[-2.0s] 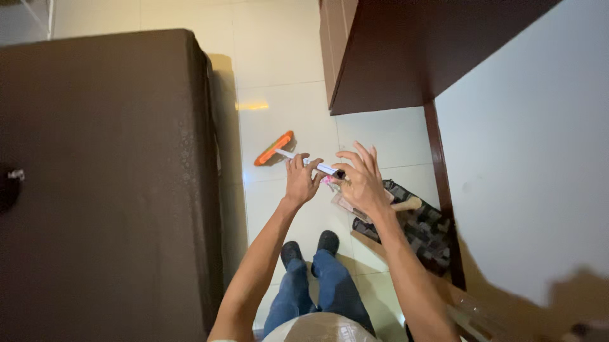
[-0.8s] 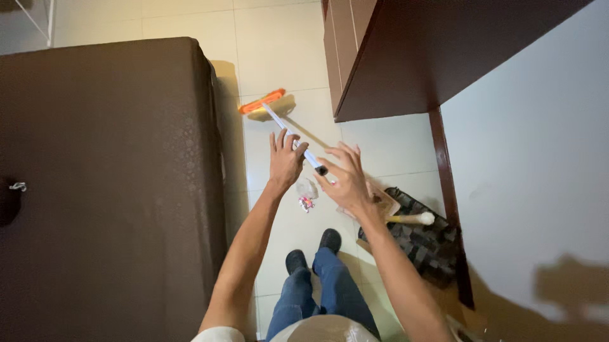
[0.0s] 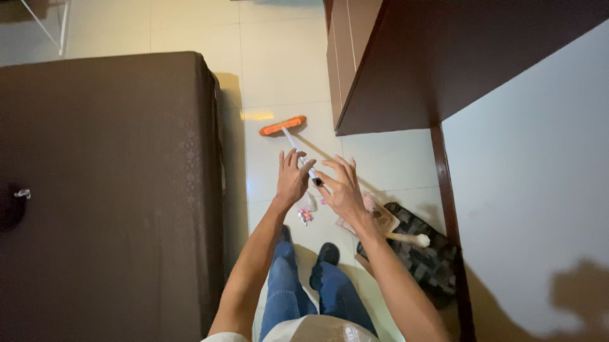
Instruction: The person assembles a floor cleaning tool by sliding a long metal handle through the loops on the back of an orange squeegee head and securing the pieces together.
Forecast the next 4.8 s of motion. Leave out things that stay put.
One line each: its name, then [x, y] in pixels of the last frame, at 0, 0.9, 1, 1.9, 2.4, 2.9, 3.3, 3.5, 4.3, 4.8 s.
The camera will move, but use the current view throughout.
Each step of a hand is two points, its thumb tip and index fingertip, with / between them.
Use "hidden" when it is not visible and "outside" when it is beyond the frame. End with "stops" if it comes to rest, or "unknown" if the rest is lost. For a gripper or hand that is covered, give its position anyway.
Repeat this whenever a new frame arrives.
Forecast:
orange-headed broom with long metal handle: [294, 145] [281, 80] [281, 79] [301, 128] [292, 163] [284, 190] [290, 196] [297, 201] [302, 235] [300, 247]
left hand: [305, 174]/[314, 161] [283, 117]/[293, 104] [286, 117]/[294, 102] [310, 166]/[312, 148] [301, 199]/[304, 181] [292, 220]/[295, 202] [301, 221]/[301, 203] [307, 225]/[308, 208] [316, 253]/[316, 238] [309, 256]/[310, 237]
right hand: [319, 188]/[315, 173] [287, 120]/[285, 102] [283, 119]/[285, 103] [309, 176]/[311, 160] [300, 215]/[302, 199] [286, 239]/[290, 221] [297, 243]/[301, 226] [307, 248]/[310, 231] [315, 283]/[319, 264] [307, 284]/[310, 265]

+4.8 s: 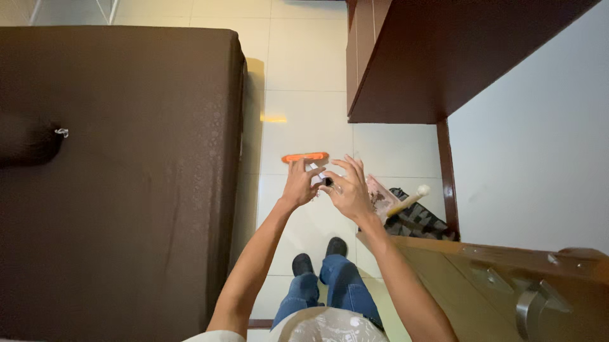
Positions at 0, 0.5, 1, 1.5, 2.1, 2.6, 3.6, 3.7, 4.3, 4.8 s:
orange-headed broom with long metal handle: [315, 168] [334, 145] [350, 116] [369, 119] [399, 112] [387, 109] [315, 146] [306, 150] [301, 148] [343, 136]
left hand: [320, 186]/[323, 169] [332, 158]/[337, 146] [348, 133]/[356, 124] [363, 135]/[373, 128] [381, 132]/[393, 122] [373, 119]/[377, 103] [301, 158]/[307, 141] [294, 160]/[299, 144] [299, 154]/[295, 141] [342, 138]/[338, 127]
right hand: [321, 189]/[325, 173] [340, 155]/[344, 142] [358, 132]/[365, 120] [364, 124]/[373, 115] [379, 126]/[391, 115] [386, 130]/[397, 117] [318, 154]/[316, 145] [311, 157]/[308, 147] [305, 157]/[298, 147] [343, 145]/[341, 135]

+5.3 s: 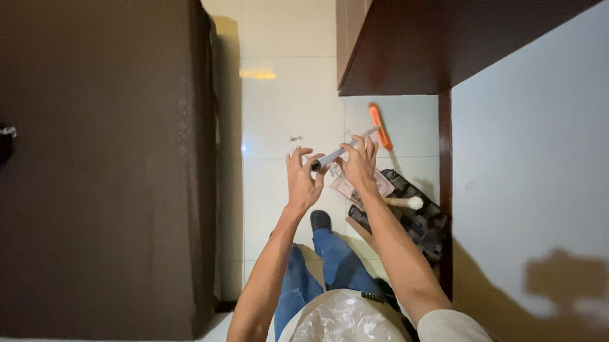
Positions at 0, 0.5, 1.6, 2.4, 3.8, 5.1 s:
orange-headed broom with long metal handle: [340, 152] [289, 170] [267, 180] [291, 157] [256, 203] [284, 172]
left hand: [325, 168]/[323, 156] [276, 187]/[272, 174] [253, 209]/[247, 197] [283, 179]/[274, 168] [267, 246]/[257, 235] [291, 218]/[293, 201]
right hand: [336, 160]/[342, 147] [292, 173]/[295, 162] [273, 181]/[273, 172] [296, 164]/[295, 152] [275, 209]/[264, 201] [298, 186]/[287, 173]

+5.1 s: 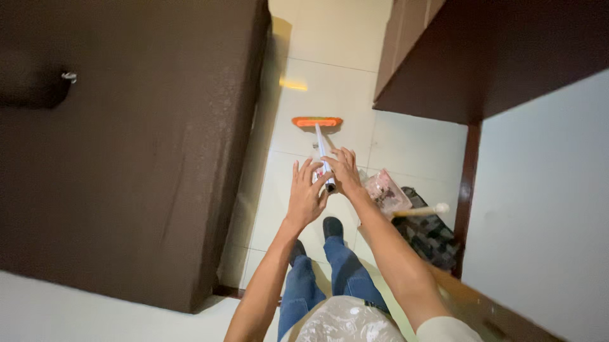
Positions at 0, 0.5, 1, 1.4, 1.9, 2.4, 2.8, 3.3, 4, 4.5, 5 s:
orange-headed broom with long metal handle: [323, 152] [323, 159] [330, 167] [335, 184] [334, 195] [320, 166] [325, 157] [321, 157] [318, 160] [316, 158] [314, 158]
left hand: [325, 192]/[332, 174] [330, 182]/[331, 168] [338, 188]/[341, 173] [346, 216]/[350, 201] [345, 229]/[354, 218] [336, 201]/[341, 188] [336, 175]/[339, 164] [333, 174]/[336, 164] [329, 175]/[333, 167] [328, 174]/[330, 165] [324, 177]/[328, 167]
right hand: [329, 172]/[321, 157] [329, 173]/[330, 159] [334, 178]/[333, 163] [344, 206]/[342, 187] [343, 214]/[341, 199] [331, 183]/[329, 169] [331, 165]/[327, 152] [327, 163]/[324, 151] [324, 163]/[322, 154] stops

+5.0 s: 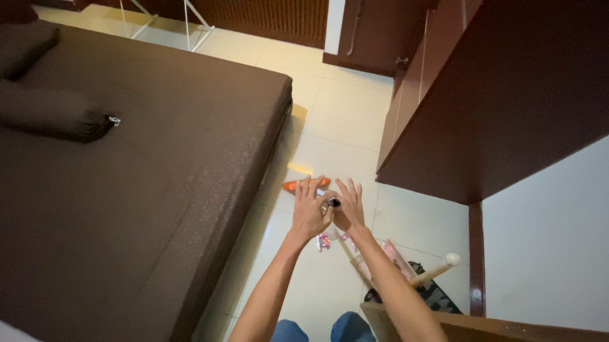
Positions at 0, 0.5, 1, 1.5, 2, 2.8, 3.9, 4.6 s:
orange-headed broom with long metal handle: [321, 192] [320, 192] [332, 211] [325, 207] [318, 187] [330, 145] [320, 64] [316, 41]
left hand: [330, 208]/[334, 197] [329, 221]/[334, 205] [337, 238]/[346, 221] [337, 226]/[338, 211] [315, 191]/[319, 178] [312, 146]/[308, 132] [324, 85]/[327, 78] [315, 64]/[319, 57]
right hand: [329, 204]/[325, 191] [332, 221]/[328, 205] [341, 237]/[338, 222] [338, 228]/[331, 212] [320, 196]/[319, 184] [337, 137]/[342, 133] [316, 37]/[321, 25] [311, 22]/[319, 19]

